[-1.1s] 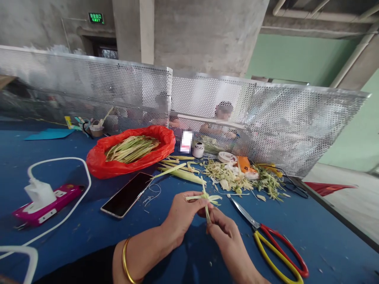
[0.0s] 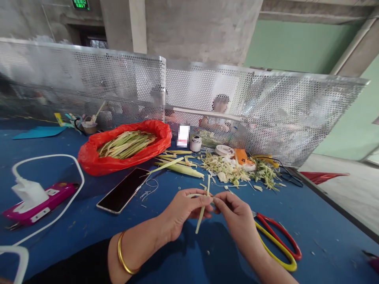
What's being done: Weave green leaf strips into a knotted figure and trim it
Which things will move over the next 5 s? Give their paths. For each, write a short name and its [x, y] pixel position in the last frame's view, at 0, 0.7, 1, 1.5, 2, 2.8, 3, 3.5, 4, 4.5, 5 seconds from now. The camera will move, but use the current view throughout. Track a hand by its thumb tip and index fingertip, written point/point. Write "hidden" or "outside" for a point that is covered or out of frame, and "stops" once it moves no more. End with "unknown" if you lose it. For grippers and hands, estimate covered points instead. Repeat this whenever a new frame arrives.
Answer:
woven green leaf figure: [207, 196] [211, 205] [211, 210] [209, 214] [209, 218] [213, 226] [214, 229] [205, 192] [205, 194] stops
left hand: [213, 198]/[211, 198] [215, 205]/[213, 208] [217, 212]/[211, 217] [211, 218]/[215, 221] [212, 221]/[218, 223] [219, 218]/[211, 231] [220, 225]/[212, 237] [211, 196]/[211, 190] [211, 198]/[209, 193] [206, 195]/[210, 192] [213, 196]/[210, 201]
right hand: [213, 197]/[213, 206] [214, 195]/[214, 203] [210, 197]/[214, 210] [210, 199]/[214, 211] [213, 197]/[216, 210] [211, 203]/[215, 212] [212, 201]/[214, 210] [210, 205]/[213, 217] [205, 211]/[213, 228] [217, 198]/[218, 199] [213, 203]/[215, 216]

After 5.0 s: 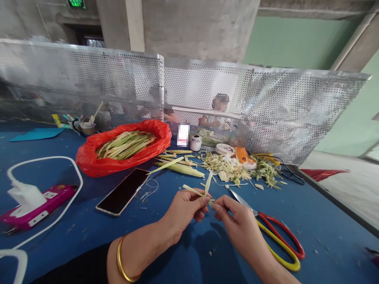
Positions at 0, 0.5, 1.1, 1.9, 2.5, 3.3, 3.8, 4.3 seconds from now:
woven green leaf figure: [207, 197] [211, 208] [215, 214] [212, 206] [207, 200] [204, 193] [212, 214] [214, 216]
left hand: [214, 196]/[211, 201] [215, 194]/[215, 217] [221, 214]/[221, 222] [216, 195]/[219, 211] [213, 198]/[213, 209] [210, 195]/[209, 193] [215, 211]/[213, 228] [218, 215]/[210, 232]
right hand: [214, 202]/[217, 216] [218, 194]/[215, 204] [220, 193]/[218, 189] [230, 185]/[225, 182] [206, 189]/[211, 201] [218, 191]/[215, 186] [207, 199]/[209, 206] [212, 195]/[212, 204]

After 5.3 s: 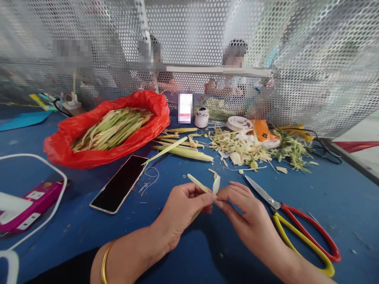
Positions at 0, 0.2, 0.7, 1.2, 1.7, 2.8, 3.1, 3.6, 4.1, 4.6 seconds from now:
woven green leaf figure: [214, 195] [211, 195] [211, 185] [215, 178] [216, 203] [215, 198] [214, 197] [211, 194] [216, 200] [215, 199]
left hand: [218, 194]/[215, 198] [217, 196]/[213, 197] [212, 188]/[210, 182] [191, 176]/[192, 167] [221, 202]/[219, 189] [220, 196]/[222, 192] [221, 200]/[224, 192] [216, 194]/[216, 190] [223, 200]/[224, 195] [222, 199]/[221, 195]
right hand: [219, 199]/[216, 209] [219, 200]/[217, 212] [210, 205]/[208, 205] [230, 188]/[224, 192] [237, 193]/[222, 201] [230, 204]/[219, 206] [226, 208]/[213, 207] [222, 218]/[204, 213] [219, 198]/[224, 207] [218, 195]/[221, 207]

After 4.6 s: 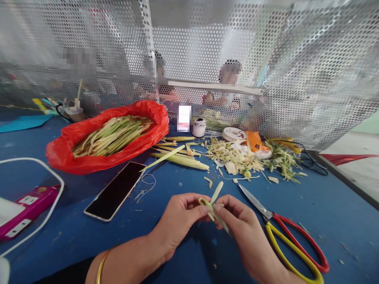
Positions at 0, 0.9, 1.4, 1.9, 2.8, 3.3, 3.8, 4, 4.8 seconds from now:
woven green leaf figure: [210, 207] [208, 207] [211, 207] [207, 201] [208, 205] [211, 209] [218, 226] [219, 225] [209, 202]
left hand: [217, 207]/[216, 203] [215, 206]/[215, 208] [216, 212]/[220, 210] [212, 203]/[209, 196] [212, 208]/[206, 203] [211, 211]/[216, 215] [215, 231]/[220, 238] [216, 233]/[221, 238] [214, 207]/[213, 199]
right hand: [213, 203]/[216, 215] [217, 209]/[212, 212] [211, 203]/[218, 216] [212, 202]/[216, 208] [215, 212]/[217, 221] [215, 206]/[216, 209] [213, 207]/[216, 218] [216, 201]/[219, 212] [225, 201]/[223, 204]

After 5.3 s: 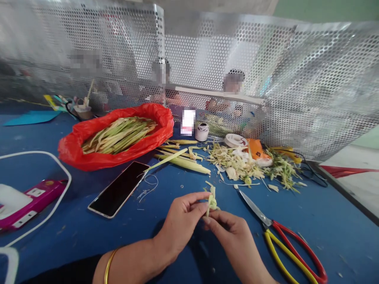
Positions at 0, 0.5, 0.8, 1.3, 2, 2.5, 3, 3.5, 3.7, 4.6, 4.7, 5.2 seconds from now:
woven green leaf figure: [211, 202] [210, 203] [209, 201] [208, 202] [207, 202] [211, 207] [211, 210] [212, 212] [211, 210] [212, 203] [211, 205] [217, 221]
left hand: [210, 204]/[212, 194] [214, 205]/[213, 195] [211, 203]/[209, 194] [214, 204]/[212, 195] [211, 203]/[208, 198] [215, 212]/[213, 204] [211, 210]/[210, 212] [208, 211]/[209, 216] [210, 211]/[206, 215] [213, 199]/[205, 203] [214, 200]/[208, 200] [222, 218]/[220, 229]
right hand: [204, 215]/[204, 227] [213, 227]/[222, 237] [212, 230]/[222, 238] [215, 207]/[215, 210] [217, 209]/[218, 221] [214, 206]/[215, 211] [212, 207]/[213, 212] [211, 208]/[213, 213] [212, 206]/[212, 209] [218, 200]/[218, 209] [216, 202]/[216, 211] [215, 206]/[216, 212]

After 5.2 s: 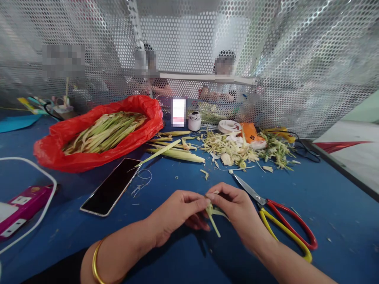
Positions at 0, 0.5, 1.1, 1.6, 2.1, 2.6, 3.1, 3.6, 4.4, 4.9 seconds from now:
woven green leaf figure: [210, 207] [209, 211] [210, 213] [199, 187] [196, 189] [194, 184] [206, 185] [210, 187] [198, 193] [198, 193]
left hand: [214, 204]/[213, 215] [217, 217]/[214, 207] [218, 231]/[217, 225] [208, 195]/[210, 189] [205, 194]/[205, 184] [201, 187]/[199, 180] [206, 191]/[208, 178] [210, 200]/[212, 183] [206, 192]/[202, 183] [206, 195]/[202, 187]
right hand: [208, 194]/[209, 199] [208, 196]/[206, 202] [210, 194]/[211, 201] [216, 185]/[217, 191] [203, 200]/[208, 214] [206, 197]/[210, 211] [197, 201]/[196, 208] [201, 196]/[201, 208] [194, 210]/[204, 227] [196, 207]/[201, 222]

